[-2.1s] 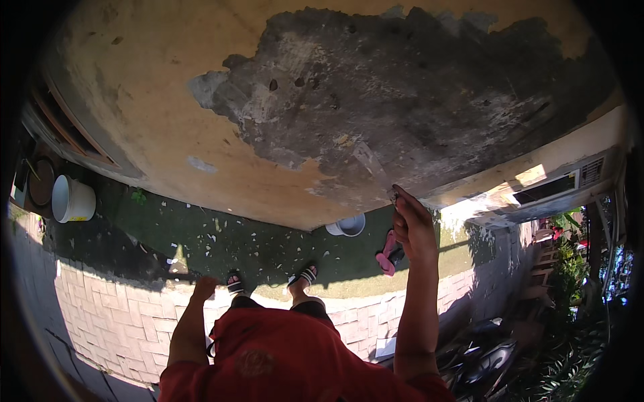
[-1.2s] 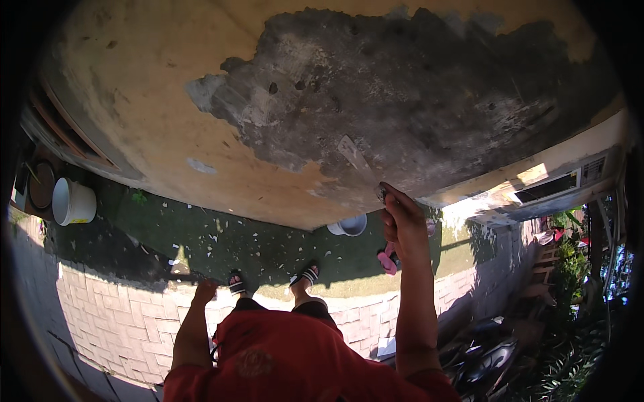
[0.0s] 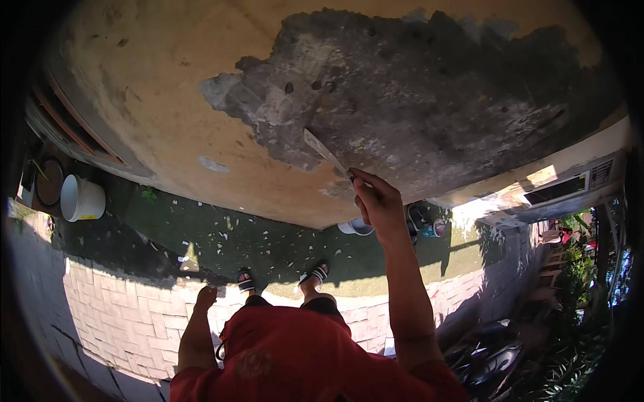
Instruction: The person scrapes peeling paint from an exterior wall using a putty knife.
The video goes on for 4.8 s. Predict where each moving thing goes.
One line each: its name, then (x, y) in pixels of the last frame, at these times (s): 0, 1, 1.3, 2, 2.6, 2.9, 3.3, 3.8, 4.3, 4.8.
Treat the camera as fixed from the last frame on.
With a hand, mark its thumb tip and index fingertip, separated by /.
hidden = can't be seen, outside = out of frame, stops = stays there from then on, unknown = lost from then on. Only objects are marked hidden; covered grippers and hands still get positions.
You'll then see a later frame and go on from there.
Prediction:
metal putty knife: (340, 167) (368, 185) (369, 185) (367, 185) (364, 194) (350, 201) (335, 201) (317, 239) hidden hidden
left hand: (216, 288)/(216, 294) (219, 285)/(218, 291) (220, 285)/(219, 292) (219, 282)/(221, 286) (217, 288)/(216, 293) (211, 287)/(211, 290) (185, 293)/(181, 290) (190, 306)/(192, 306) (190, 320)/(198, 321) (140, 305)/(148, 311)
right hand: (356, 183)/(352, 172) (380, 196)/(382, 191) (382, 194)/(383, 189) (380, 194)/(379, 187) (376, 202)/(379, 197) (357, 210)/(361, 205) (342, 208)/(344, 201) (318, 244)/(321, 250) (283, 238)/(289, 240) (212, 222)/(224, 225)

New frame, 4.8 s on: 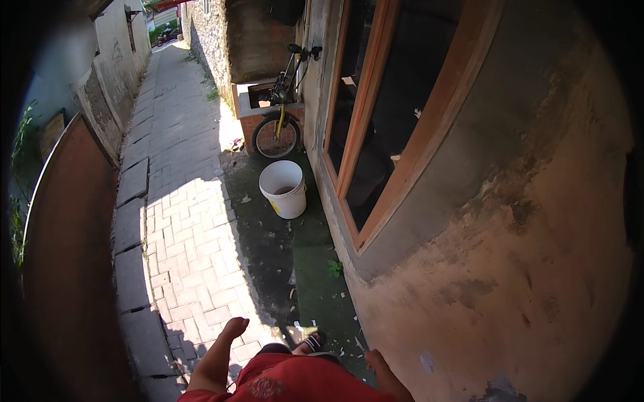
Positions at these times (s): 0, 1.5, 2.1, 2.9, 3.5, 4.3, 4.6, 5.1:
metal putty knife: hidden (339, 258) (320, 165) (326, 75) (325, 73) (327, 79) (325, 78) (332, 80)
black and yellow folding bicycle: (281, 95) (281, 95) (281, 95) (281, 95) (281, 95) (288, 81) stops
left hand: (248, 320)/(245, 325) (215, 282)/(216, 289) (214, 249)/(214, 256) (220, 217)/(219, 225) (244, 151)/(243, 157) (314, 64)/(313, 67) stops
right hand: (363, 350)/(367, 360) (337, 264)/(344, 265) (319, 169)/(323, 169) (323, 76)/(330, 76) (322, 75)/(328, 74) (324, 79)/(330, 80) (323, 78)/(328, 78) (326, 82)/(333, 83)

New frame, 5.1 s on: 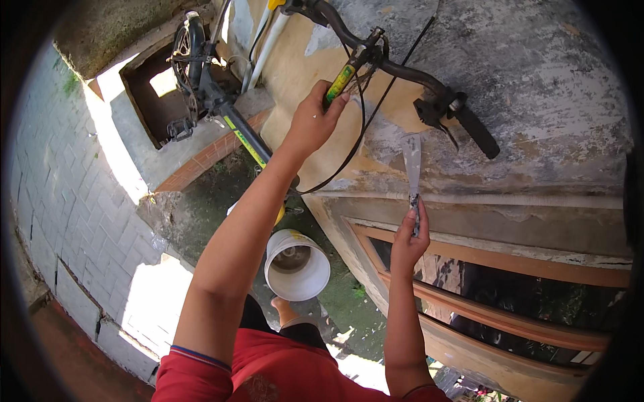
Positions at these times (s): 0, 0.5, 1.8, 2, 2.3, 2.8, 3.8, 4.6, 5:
metal putty knife: (414, 191) (416, 179) (416, 181) (401, 159) (381, 160) (367, 152) (364, 150) (344, 136) (348, 141)
left hand: (347, 97)/(334, 96) (336, 94)/(323, 97) (330, 91)/(319, 99) (336, 92)/(324, 100) (333, 93)/(321, 101) (334, 93)/(322, 101) stops
right hand: (410, 212)/(414, 200) (410, 203)/(418, 190) (413, 204)/(423, 189) (398, 181)/(405, 167) (382, 180)/(390, 166) (366, 168)/(373, 157) (365, 169)/(371, 150) (345, 143)/(350, 134) (345, 151)/(350, 142)

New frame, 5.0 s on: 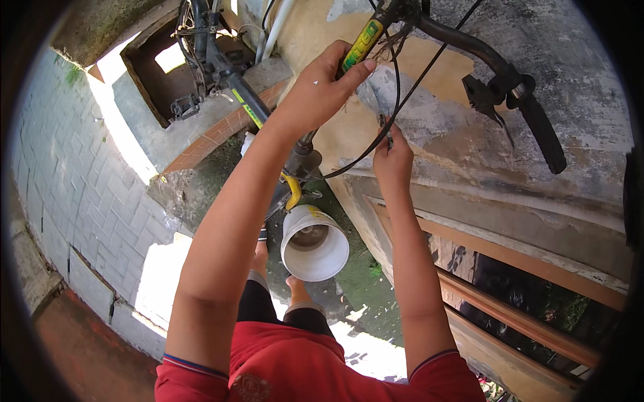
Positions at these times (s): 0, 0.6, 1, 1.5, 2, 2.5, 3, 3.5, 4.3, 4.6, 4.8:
metal putty knife: (380, 118) (412, 158) (375, 151) (373, 136) (375, 219) (339, 252) (364, 281) (398, 143) (370, 119) (315, 172) (286, 193)
black and yellow folding bicycle: (253, 107) (255, 102) (258, 110) (262, 109) (265, 113) (265, 113) (265, 113) (265, 113) (243, 108) (223, 135) (213, 148)
left hand: (374, 67)/(357, 72) (377, 69)/(363, 74) (383, 72)/(370, 69) (378, 81)/(364, 69) (193, 210)/(197, 212) (181, 248)/(181, 251) (143, 208)/(147, 209) (208, 64)/(215, 71) (268, 115)/(273, 123) (243, 139)/(248, 145) (228, 146)/(233, 152)
right hand: (376, 129)/(382, 118) (413, 182)/(421, 161) (380, 165)/(384, 150) (373, 146)/(379, 133) (375, 233)/(376, 224) (340, 263)/(339, 260) (338, 275)/(335, 280) (365, 122)/(368, 122) (332, 99)/(323, 117) (272, 158)/(274, 167) (245, 184)/(247, 184)

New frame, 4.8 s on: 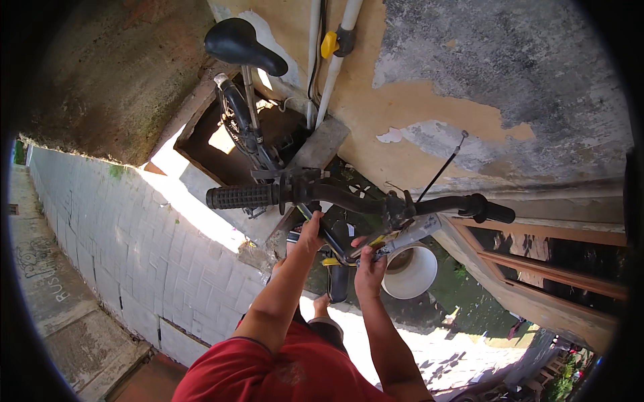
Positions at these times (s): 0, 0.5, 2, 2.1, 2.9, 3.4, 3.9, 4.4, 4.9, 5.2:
metal putty knife: (395, 243) (380, 246) (481, 289) (498, 273) (555, 127) (504, 117) (516, 111) (501, 104) (469, 102) (443, 103)
black and yellow folding bicycle: (312, 217) (308, 216) (293, 208) (293, 209) (308, 232) (284, 215) (282, 206) (269, 206) stops
left hand: (322, 212)/(325, 214) (318, 212)/(318, 219) (291, 234)/(295, 223) (288, 237)/(293, 225) (272, 247)/(277, 237) (256, 242)/(262, 234) (253, 238)/(260, 231) (260, 237)/(266, 232) (268, 242)/(274, 235) (266, 242)/(272, 234)
right hand: (365, 246)/(363, 244) (361, 249)/(360, 244) (475, 290)/(473, 291) (485, 289)/(483, 287) (560, 137)/(557, 132) (515, 121)/(519, 126) (525, 121)/(527, 126) (506, 105)/(507, 106) (475, 106)/(477, 106) (451, 109)/(455, 108)

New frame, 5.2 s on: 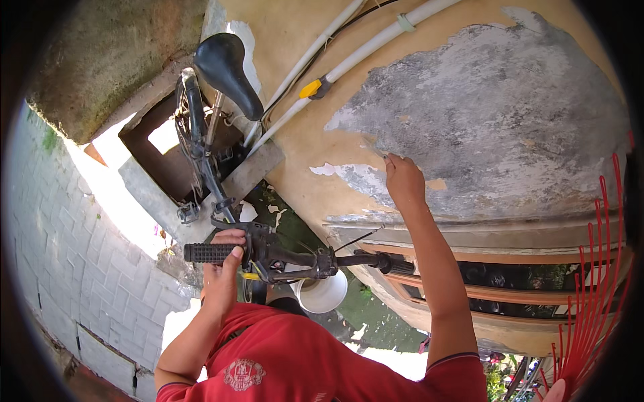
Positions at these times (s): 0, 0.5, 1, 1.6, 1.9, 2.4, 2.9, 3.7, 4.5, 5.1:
metal putty knife: (382, 155) (393, 153) (404, 146) (376, 144) (387, 150) (400, 154) (382, 151) hidden (416, 152) (419, 153)
right hand: (388, 161)/(390, 159) (400, 157)/(401, 155) (408, 151)/(409, 149) (385, 147)/(386, 149) (389, 149)/(392, 153) (406, 155)/(410, 159) (384, 143)/(391, 147) (406, 127)/(407, 129) (425, 145)/(425, 148) (429, 144)/(427, 144)

